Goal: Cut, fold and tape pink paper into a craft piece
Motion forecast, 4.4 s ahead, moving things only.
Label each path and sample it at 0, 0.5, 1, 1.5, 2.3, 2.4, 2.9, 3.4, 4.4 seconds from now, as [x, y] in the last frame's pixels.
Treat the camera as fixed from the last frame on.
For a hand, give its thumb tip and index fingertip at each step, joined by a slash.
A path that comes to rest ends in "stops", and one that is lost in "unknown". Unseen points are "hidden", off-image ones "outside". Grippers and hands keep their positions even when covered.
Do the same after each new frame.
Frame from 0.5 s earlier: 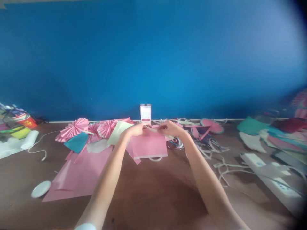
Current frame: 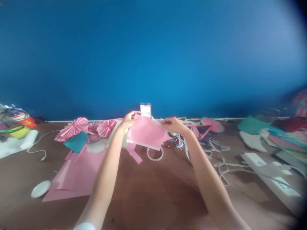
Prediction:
pale green paper strip: [157, 122] [161, 116] [152, 117] [152, 117] [153, 116] [152, 116] [153, 116] [153, 116] [153, 114]
left hand: [143, 122]/[142, 115] [141, 116]/[140, 117] [151, 118]/[151, 121] [149, 117]/[151, 117] [149, 117]/[150, 119] [149, 117]/[151, 120] [149, 117]/[151, 118] [150, 116]/[150, 118] [143, 112]/[143, 118]
right hand: [163, 126]/[162, 127] [168, 119]/[169, 121] [157, 117]/[159, 122] [158, 116]/[158, 120] [159, 115]/[159, 119] [159, 116]/[159, 119] [159, 116]/[159, 119] [159, 116]/[159, 119] [162, 116]/[162, 118]

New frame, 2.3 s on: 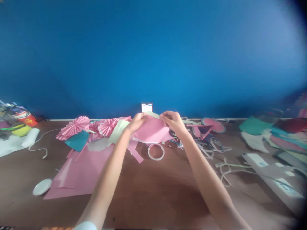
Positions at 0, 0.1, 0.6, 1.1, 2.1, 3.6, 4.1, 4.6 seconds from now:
pale green paper strip: [154, 115] [154, 115] [154, 115] [154, 116] [154, 113] [159, 113] [161, 110] [160, 111]
left hand: [151, 116]/[152, 119] [150, 116]/[153, 119] [151, 116]/[153, 118] [151, 116]/[151, 118] [145, 111]/[145, 117] unknown
right hand: [160, 115]/[161, 119] [160, 115]/[161, 119] [160, 115]/[161, 119] [160, 116]/[161, 119] [164, 115]/[164, 117] [169, 110]/[170, 114] [170, 108]/[168, 111] [169, 107]/[167, 112]

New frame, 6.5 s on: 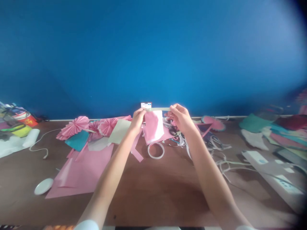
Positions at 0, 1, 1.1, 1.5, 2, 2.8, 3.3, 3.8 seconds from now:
pale green paper strip: [160, 109] [161, 117] [158, 115] [157, 115] [155, 112] [153, 115] hidden hidden
pink paper sheet with taped edge: [154, 127] [151, 124] [152, 126] [152, 126] [152, 128] [154, 133] stops
left hand: [147, 112]/[149, 113] [151, 111]/[151, 113] [152, 111]/[151, 113] [151, 110]/[151, 113] [157, 115]/[155, 111] [155, 119]/[158, 115] [154, 121]/[155, 124] [154, 121]/[156, 124]
right hand: [171, 106]/[173, 111] [172, 105]/[170, 112] [164, 110]/[167, 114] [158, 121]/[161, 120] [162, 115]/[161, 118] [159, 118]/[159, 120] [159, 118]/[159, 119] [161, 121]/[158, 120]

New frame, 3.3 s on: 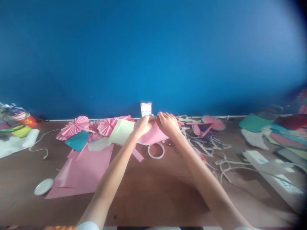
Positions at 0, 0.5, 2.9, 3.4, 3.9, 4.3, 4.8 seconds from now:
pale green paper strip: hidden hidden hidden hidden hidden [153, 116] [153, 124]
pink paper sheet with taped edge: [153, 134] [155, 136] [154, 141] [151, 140] [153, 142] [154, 136] [158, 140]
left hand: [153, 121]/[154, 124] [154, 121]/[155, 124] [154, 121]/[153, 125] [155, 123]/[154, 125] [153, 123]/[151, 126] [153, 118]/[151, 121] [151, 128]/[157, 119]
right hand: [158, 118]/[158, 119] [160, 121]/[157, 120] [157, 120]/[157, 123] [157, 121]/[155, 121] [155, 120]/[155, 122] [157, 119]/[159, 123] [158, 125]/[158, 126]

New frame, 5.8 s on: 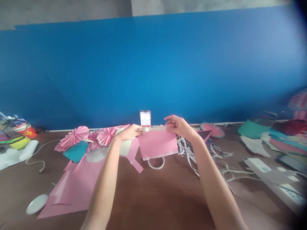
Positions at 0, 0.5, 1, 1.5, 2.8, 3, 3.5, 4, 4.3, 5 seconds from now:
pale green paper strip: [154, 128] [160, 122] [155, 122] hidden [151, 120] [151, 119] [150, 120] [151, 120] [154, 120] [156, 123]
pink paper sheet with taped edge: [158, 143] [163, 135] [160, 139] [159, 141] [158, 135] [159, 135] [162, 134] [158, 135] [158, 138] [158, 141]
left hand: [147, 133]/[150, 130] [151, 124]/[150, 119] [158, 125]/[160, 124] [159, 127]/[162, 125] [149, 118]/[150, 121] [148, 117]/[149, 120] [145, 117]/[147, 120] [148, 118]/[150, 121] [154, 122]/[156, 123] [158, 126]/[160, 126]
right hand: [166, 129]/[164, 120] [169, 119]/[170, 119] [162, 123]/[161, 120] [162, 124]/[162, 113] [165, 123]/[164, 116] [166, 122]/[166, 115] [166, 122]/[166, 115] [164, 123]/[164, 116] [160, 125]/[161, 119] [162, 126]/[160, 120]

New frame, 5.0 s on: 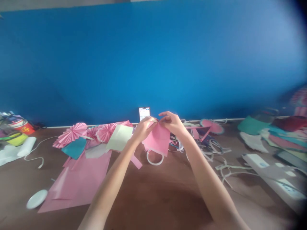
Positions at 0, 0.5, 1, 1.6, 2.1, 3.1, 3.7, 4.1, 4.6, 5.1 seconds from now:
pale green paper strip: [154, 119] [152, 118] [151, 116] [149, 118] [150, 117] [153, 117] [156, 120] [157, 121] [159, 121] [160, 123]
left hand: [157, 123]/[159, 122] [155, 123]/[159, 122] [153, 117]/[156, 117] [154, 120]/[156, 118] [155, 121]/[154, 117] [150, 123]/[151, 119] [148, 123]/[153, 123] [147, 126]/[153, 125] [151, 121]/[150, 121] [152, 122]/[152, 118]
right hand: [161, 122]/[159, 116] [160, 124]/[156, 117] [161, 120]/[158, 116] [160, 122]/[155, 118] [162, 120]/[157, 117] [167, 121]/[159, 123] [168, 122]/[162, 124] [167, 123]/[161, 126] [170, 122]/[165, 126] [169, 119]/[167, 117]

